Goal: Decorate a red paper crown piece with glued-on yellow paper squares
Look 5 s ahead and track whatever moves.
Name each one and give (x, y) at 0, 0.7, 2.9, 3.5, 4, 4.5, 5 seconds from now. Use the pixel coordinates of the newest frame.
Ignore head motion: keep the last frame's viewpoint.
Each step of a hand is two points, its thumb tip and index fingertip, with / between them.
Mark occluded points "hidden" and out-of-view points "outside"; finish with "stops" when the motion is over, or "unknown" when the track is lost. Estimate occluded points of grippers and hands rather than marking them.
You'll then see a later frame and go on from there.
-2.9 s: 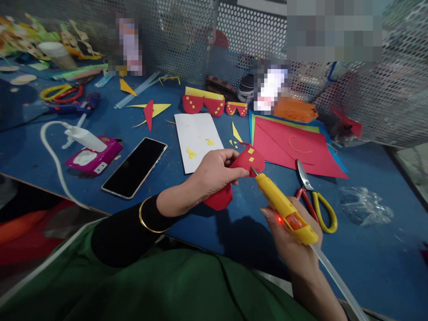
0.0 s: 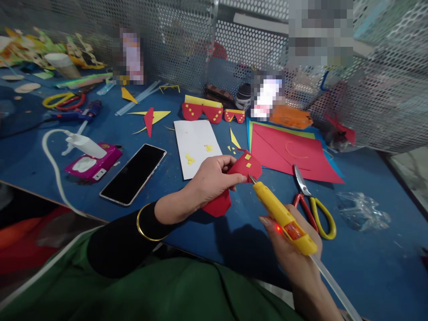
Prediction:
red paper crown piece: (238, 169) (238, 169) (237, 167) (232, 161) (162, 125) (160, 126) (159, 128)
yellow hot glue gun: (284, 218) (285, 216) (389, 206) (375, 202) (355, 198) stops
left hand: (249, 179)/(245, 174) (249, 179)/(244, 174) (248, 176)/(243, 170) (246, 169)/(240, 164) (174, 111)/(164, 109) (167, 114)/(161, 113) (168, 115)/(162, 114)
right hand: (260, 212)/(272, 225) (262, 213)/(268, 221) (375, 205)/(390, 225) unknown

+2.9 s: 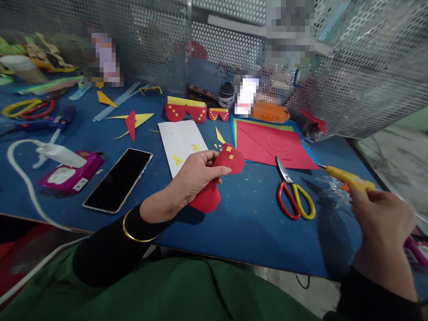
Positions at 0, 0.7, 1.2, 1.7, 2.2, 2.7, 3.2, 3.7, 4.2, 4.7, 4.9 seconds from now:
red paper crown piece: (222, 163) (217, 158) (144, 129) (143, 130) (142, 131) (143, 132) (143, 133) (154, 137) (203, 155) (216, 163) (218, 166)
yellow hot glue gun: (354, 185) (340, 182) (319, 179) stops
small yellow paper square: hidden hidden hidden hidden hidden hidden hidden (192, 151) (243, 161) (243, 166) (239, 171)
left hand: (234, 171)/(228, 166) (230, 165)/(225, 160) (156, 114)/(144, 113) (149, 118)/(142, 117) (150, 118)/(143, 118) (152, 120)/(144, 120) (152, 119)/(144, 120) (165, 126)/(157, 125) (219, 159)/(214, 155) (229, 167)/(224, 164) (230, 171)/(227, 168)

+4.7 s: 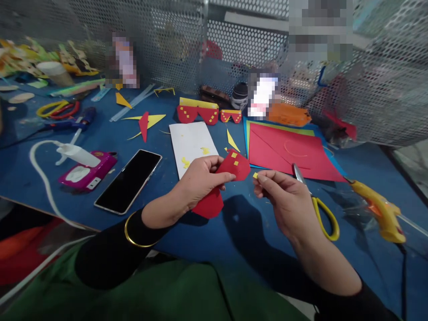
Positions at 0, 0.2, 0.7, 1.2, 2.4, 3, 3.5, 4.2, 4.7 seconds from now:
red paper crown piece: (225, 170) (227, 174) (227, 176) (228, 177) (226, 179) (229, 179) stops
small yellow paper square: (255, 176) (251, 180) (248, 183) (244, 185) stops
left hand: (240, 176)/(235, 172) (241, 180)/(237, 176) (241, 183)/(239, 182) (245, 185)/(241, 182) (243, 188)/(239, 182) (245, 188)/(241, 184) (246, 188)/(243, 185) (242, 184)/(241, 186) (240, 185)/(241, 187)
right hand: (256, 177)/(255, 180) (252, 181)/(251, 182) (254, 184)/(250, 184) (250, 185)/(247, 190) (247, 185)/(246, 188) (249, 182)/(249, 188) (248, 182)/(248, 187) (257, 177)/(262, 175) (245, 183)/(252, 176)

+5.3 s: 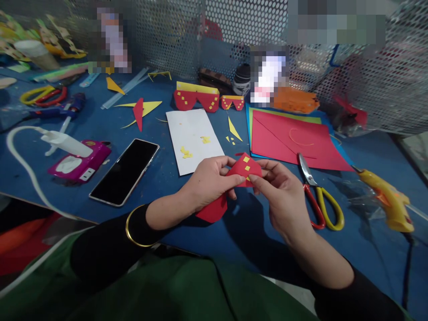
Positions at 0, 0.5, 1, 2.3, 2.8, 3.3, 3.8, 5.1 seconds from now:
red paper crown piece: (236, 171) (240, 169) (243, 196) (252, 157) (249, 166) (250, 171) (250, 174) (243, 174)
yellow hot glue gun: (389, 199) (389, 199) (389, 199) (389, 199) (389, 199) (386, 195) outside (270, 193)
small yellow paper square: (248, 178) (255, 190) (262, 204) (270, 177) (260, 188) (258, 196) (257, 201) hidden
left hand: (246, 178)/(245, 173) (246, 176)/(245, 179) (248, 197)/(248, 203) (228, 148)/(226, 135) (225, 150)/(220, 133) (228, 156)/(223, 138) (229, 157)/(225, 141) (229, 161)/(228, 143)
right hand: (248, 173)/(255, 164) (251, 171)/(259, 162) (256, 178)/(255, 168) (272, 158)/(271, 151) (372, 172)/(383, 169) (379, 198)/(392, 216) (387, 227)/(385, 220) (245, 192)/(257, 196)

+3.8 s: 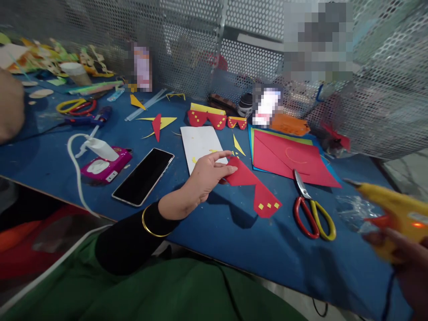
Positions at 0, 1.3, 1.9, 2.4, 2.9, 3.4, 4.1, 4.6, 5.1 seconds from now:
yellow hot glue gun: (400, 212) (269, 194) (270, 194) (272, 194) (274, 196) (275, 197) stops
small yellow paper square: (261, 207) hidden (252, 208) stops
right hand: (369, 233)/(368, 228) (252, 196)/(261, 201) (254, 198)/(263, 202) (254, 198)/(264, 202) (258, 201)/(263, 205) (262, 201)/(260, 204) stops

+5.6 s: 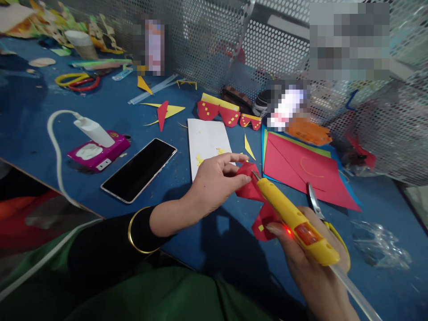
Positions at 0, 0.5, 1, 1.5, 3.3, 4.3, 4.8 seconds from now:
red paper crown piece: (260, 198) (260, 198) (261, 198) (263, 198) (230, 121) (218, 117) (220, 118)
yellow hot glue gun: (298, 222) (298, 223) (300, 223) (362, 209) (405, 225) hidden hidden
small yellow paper square: (261, 227) (262, 228) (263, 228) (264, 229) (246, 144) (236, 132) (239, 138)
left hand: (253, 179)/(249, 161) (252, 178)/(250, 161) (252, 177)/(250, 160) (252, 178)/(249, 162) (203, 115)/(196, 106) (184, 109)/(180, 103) (188, 111)/(186, 105)
right hand: (270, 221)/(276, 223) (268, 220)/(276, 224) (270, 221)/(280, 223) (346, 211)/(321, 203) unknown

